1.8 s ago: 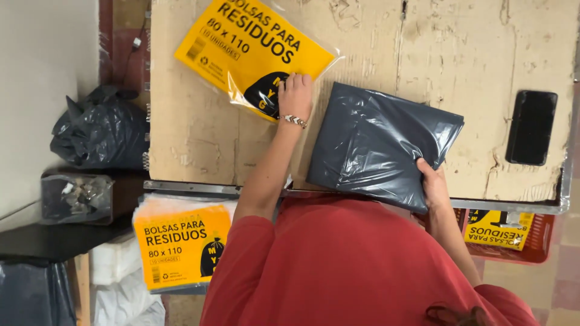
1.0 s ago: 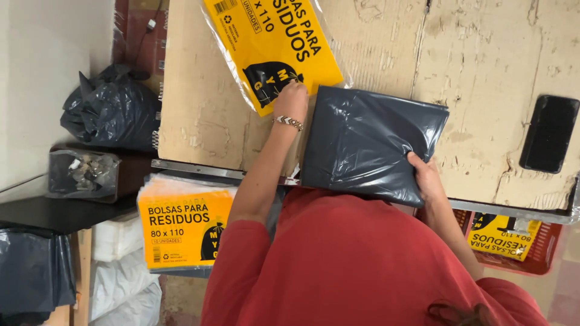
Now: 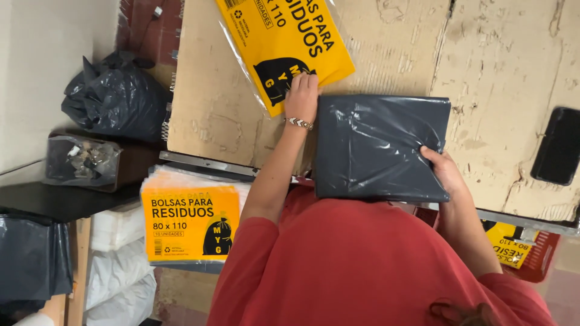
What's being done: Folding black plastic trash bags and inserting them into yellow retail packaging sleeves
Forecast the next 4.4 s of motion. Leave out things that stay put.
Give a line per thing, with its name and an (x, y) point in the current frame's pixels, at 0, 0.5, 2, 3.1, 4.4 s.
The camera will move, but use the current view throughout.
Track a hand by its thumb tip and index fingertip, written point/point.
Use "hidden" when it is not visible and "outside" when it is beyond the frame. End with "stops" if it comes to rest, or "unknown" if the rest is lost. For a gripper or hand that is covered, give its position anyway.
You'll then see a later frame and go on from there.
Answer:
yellow printed packaging sleeve: (283, 41) (283, 38) (368, 51) outside hidden
black plastic trash bag: (382, 148) (381, 138) (359, 126) hidden hidden
left hand: (318, 86)/(313, 81) (310, 94)/(310, 79) (311, 117)/(320, 108) (362, 157)/(366, 155) (332, 110)/(333, 107)
right hand: (418, 149)/(416, 147) (415, 141)/(414, 139) (413, 119)/(412, 118) outside (414, 106)/(423, 95)

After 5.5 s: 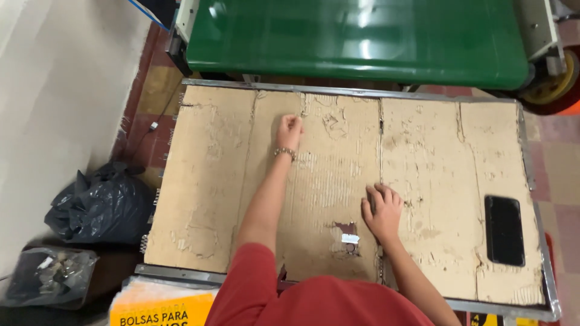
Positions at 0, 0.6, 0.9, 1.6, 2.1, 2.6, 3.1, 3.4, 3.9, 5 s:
black plastic trash bag: hidden (299, 11) (297, 49) (302, 202) (325, 158) (323, 168) (319, 165) (318, 159) (317, 161) (323, 178)
left hand: (300, 119)/(297, 119) (281, 75)/(294, 77) (264, 93)/(277, 89) (169, 301)/(169, 304) (240, 142)/(219, 127) (222, 245)/(213, 260) (282, 235)/(273, 210) (314, 183)/(316, 162) (323, 142)/(318, 124) (284, 129)/(281, 110)
right hand: (363, 200)/(367, 188) (364, 196)/(368, 185) (365, 196)/(370, 186) (408, 284)/(405, 273) (416, 166)/(420, 161) (419, 240)/(427, 226) (348, 222)/(351, 196) (319, 198)/(315, 176) (379, 92)/(395, 90) (343, 130)/(345, 112)

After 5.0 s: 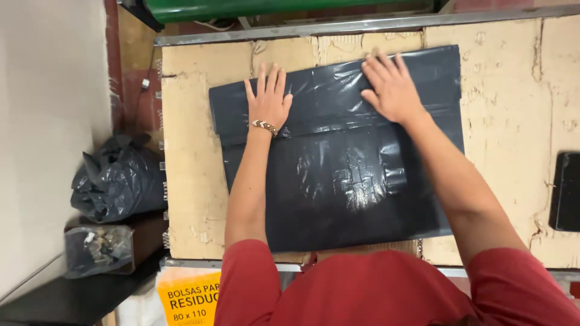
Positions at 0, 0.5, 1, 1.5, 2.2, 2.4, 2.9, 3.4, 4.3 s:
black plastic trash bag: (343, 154) (355, 150) (350, 166) (359, 154) (363, 154) (364, 156) (380, 202) (405, 168) (353, 186)
left hand: (288, 92)/(280, 66) (247, 84)/(241, 76) (246, 200)/(250, 198) (327, 191)/(323, 164) (289, 161)/(260, 134) (298, 210)/(291, 184) (347, 219)/(345, 213) (344, 172)/(331, 175) (271, 262)/(271, 253)
right hand: (365, 88)/(367, 59) (448, 47)/(456, 39) (463, 190)/(457, 194) (356, 190)/(365, 157) (421, 132)/(450, 103) (377, 174)/(390, 144) (354, 253)/(348, 242) (397, 226)/(397, 220) (394, 180)/(395, 168)

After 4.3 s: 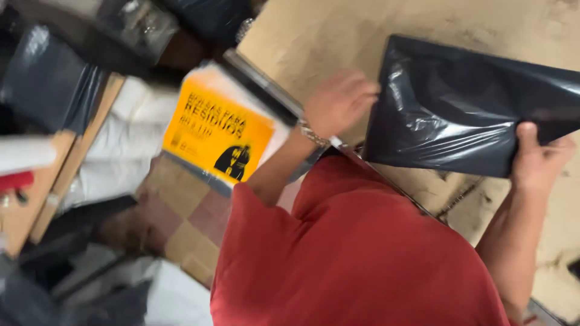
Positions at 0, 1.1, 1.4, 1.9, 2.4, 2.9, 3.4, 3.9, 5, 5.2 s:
yellow printed packaging sleeve: (218, 133) (218, 131) (189, 110) outside outside outside outside outside outside (435, 6)
black plastic trash bag: (471, 107) (428, 104) (430, 103) (450, 133) (468, 167) (465, 157) (467, 154) (457, 108) (402, 106) (399, 125)
left hand: (371, 99)/(373, 95) (226, 149)/(227, 147) (178, 125)/(186, 131) (409, 3)/outside (441, 71)/(439, 62) (445, 60)/(434, 59) (432, 66)/(444, 53) (369, 69)/(371, 57) (345, 73)/(368, 47) (345, 92)/(367, 73)
right hand: (526, 122)/(537, 114) (466, 123)/(468, 117) (465, 125)/(467, 117) (488, 159)/(495, 150) (502, 204)/(507, 200) (505, 189)/(510, 184) (508, 177)/(511, 174) (476, 140)/(483, 143) (470, 56)/(465, 64) (470, 98)/(467, 107)

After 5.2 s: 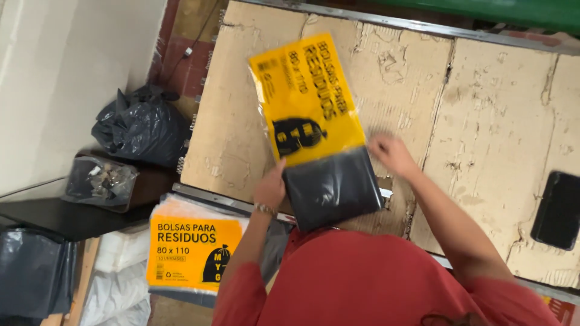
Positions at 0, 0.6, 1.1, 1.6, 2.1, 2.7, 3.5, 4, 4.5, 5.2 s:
yellow printed packaging sleeve: (306, 100) (391, 100) (390, 124) (541, 305) outside hidden hidden hidden hidden hidden
black plastic trash bag: (332, 186) (378, 159) (453, 223) (564, 318) outside hidden hidden hidden hidden hidden
left hand: (279, 179)/(287, 159) (329, 158)/(341, 145) (368, 201)/(381, 200) (367, 186)/(372, 182) (400, 193)/(405, 192) (371, 175)/(374, 174) (348, 160)/(354, 156) (360, 65)/(359, 64) (363, 4)/(360, 15) (318, 61)/(316, 68)
right hand: (369, 145)/(373, 150) (433, 169)/(429, 177) (389, 166)/(370, 171) (521, 307)/(523, 297) outside (485, 232)/(474, 243) (399, 149)/(410, 135) (399, 146)/(409, 133) (402, 145)/(410, 131) (414, 138)/(436, 122)

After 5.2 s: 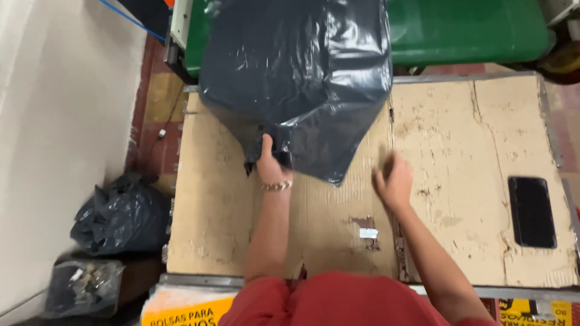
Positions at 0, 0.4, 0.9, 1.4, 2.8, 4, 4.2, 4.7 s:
black plastic trash bag: (297, 77) (298, 191) (327, 163) (318, 155) (326, 148) (336, 176) (332, 168) (339, 178)
left hand: (269, 130)/(270, 134) (211, 194)/(205, 198) (237, 117)/(227, 95) (230, 235)/(226, 244) (228, 97)/(258, 100) (258, 123)/(253, 109) (245, 113)/(243, 108) (245, 210)/(247, 209)
right hand: (376, 173)/(389, 155) (403, 222)/(400, 220) (429, 145)/(428, 140) (421, 212)/(428, 202) (402, 83)/(404, 75) (392, 107)/(390, 94) (407, 96)/(407, 89) (426, 215)/(428, 214)

